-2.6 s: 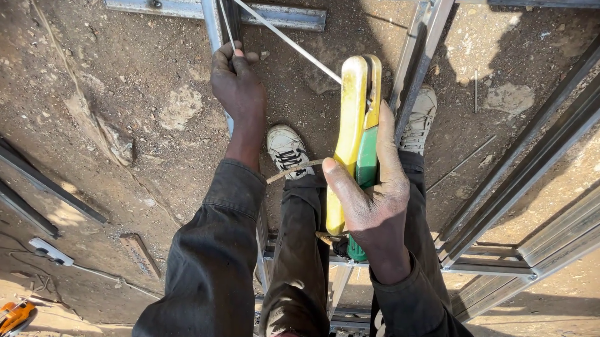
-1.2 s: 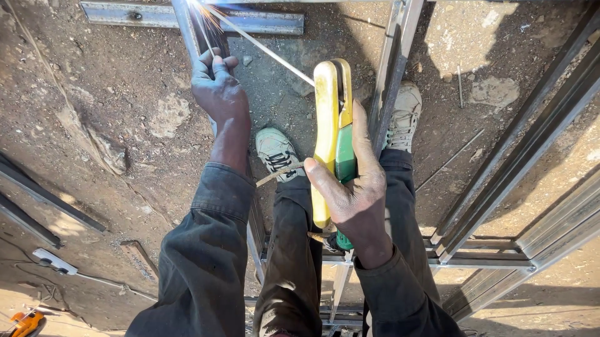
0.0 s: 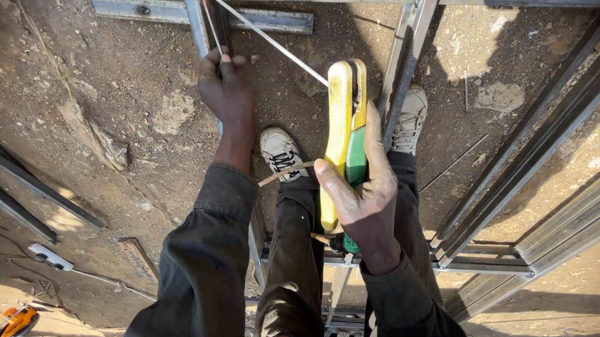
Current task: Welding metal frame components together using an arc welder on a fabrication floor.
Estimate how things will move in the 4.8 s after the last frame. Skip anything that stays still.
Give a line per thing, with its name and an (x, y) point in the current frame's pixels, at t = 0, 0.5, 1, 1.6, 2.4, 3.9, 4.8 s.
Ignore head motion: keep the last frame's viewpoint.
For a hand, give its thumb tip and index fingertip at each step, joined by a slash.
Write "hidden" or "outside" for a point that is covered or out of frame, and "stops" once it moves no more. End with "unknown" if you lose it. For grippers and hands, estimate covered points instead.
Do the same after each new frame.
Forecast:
short thin welding rod: (217, 39) (217, 40) (202, 40) (241, 45) (272, 169) (270, 161) (270, 158)
left hand: (225, 57)/(228, 49) (224, 56)/(229, 47) (196, 62)/(204, 54) (242, 44)/(254, 43) (276, 168)/(282, 174) (274, 161)/(281, 158) (274, 157)/(281, 161)
right hand: (321, 162)/(373, 110) (319, 163)/(370, 110) (326, 161)/(380, 108) (329, 157)/(385, 105) (322, 163)/(374, 108) (320, 157)/(374, 102) (318, 156)/(370, 101)

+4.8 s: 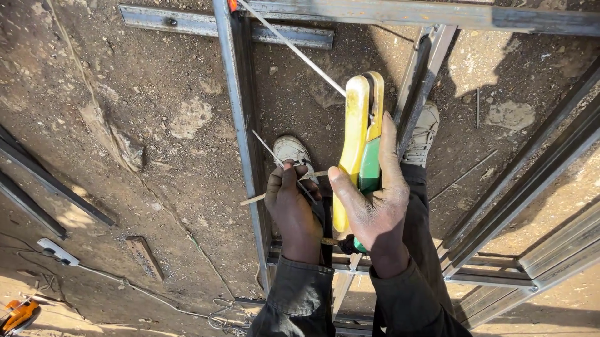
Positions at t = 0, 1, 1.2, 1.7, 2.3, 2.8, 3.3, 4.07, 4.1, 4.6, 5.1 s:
yellow and green electrode holder: (361, 156) (360, 159) (357, 159) (360, 162) (357, 161) (358, 160) (356, 160) (354, 159) (354, 159) (365, 160) (386, 160)
right hand: (334, 169)/(386, 119) (333, 171)/(384, 121) (330, 172)/(382, 121) (333, 175)/(385, 124) (331, 172)/(382, 123) (333, 173)/(384, 123) (330, 172)/(380, 122) (328, 172)/(378, 121) (328, 172)/(378, 121) (338, 170)/(393, 121) (357, 169)/(420, 119)

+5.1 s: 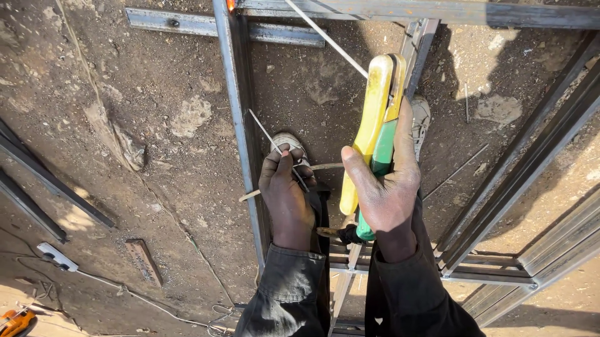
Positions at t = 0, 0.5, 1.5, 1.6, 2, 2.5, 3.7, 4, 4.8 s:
yellow and green electrode holder: (374, 140) (409, 144) outside outside outside outside outside outside (561, 175)
short thin welding rod: (278, 151) (301, 140) (528, 137) (589, 150) outside (567, 87) outside outside outside
left hand: (287, 154)/(288, 151) (309, 148)/(310, 137) (529, 150)/(527, 144) (596, 161)/(586, 153) outside (571, 100)/(559, 106) outside outside (499, 3)/(496, 11)
right hand: (348, 150)/(405, 101) (371, 159)/(443, 112) outside outside outside outside outside outside/(593, 213) (585, 157)/(548, 189)

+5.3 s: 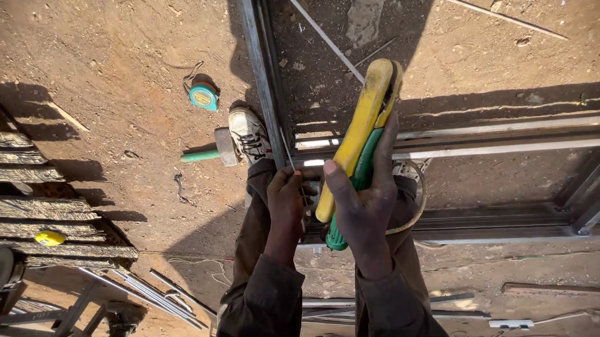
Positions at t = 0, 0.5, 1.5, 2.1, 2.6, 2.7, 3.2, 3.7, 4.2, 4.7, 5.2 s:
right hand: (330, 162)/(399, 114) (364, 151)/(396, 113) (360, 140)/(389, 102) (359, 141)/(386, 105) (366, 144)/(393, 107) (365, 145)/(392, 107) (362, 146)/(388, 109) (364, 145)/(390, 110) (364, 143)/(392, 106) (359, 142)/(387, 107) (359, 141)/(388, 105)

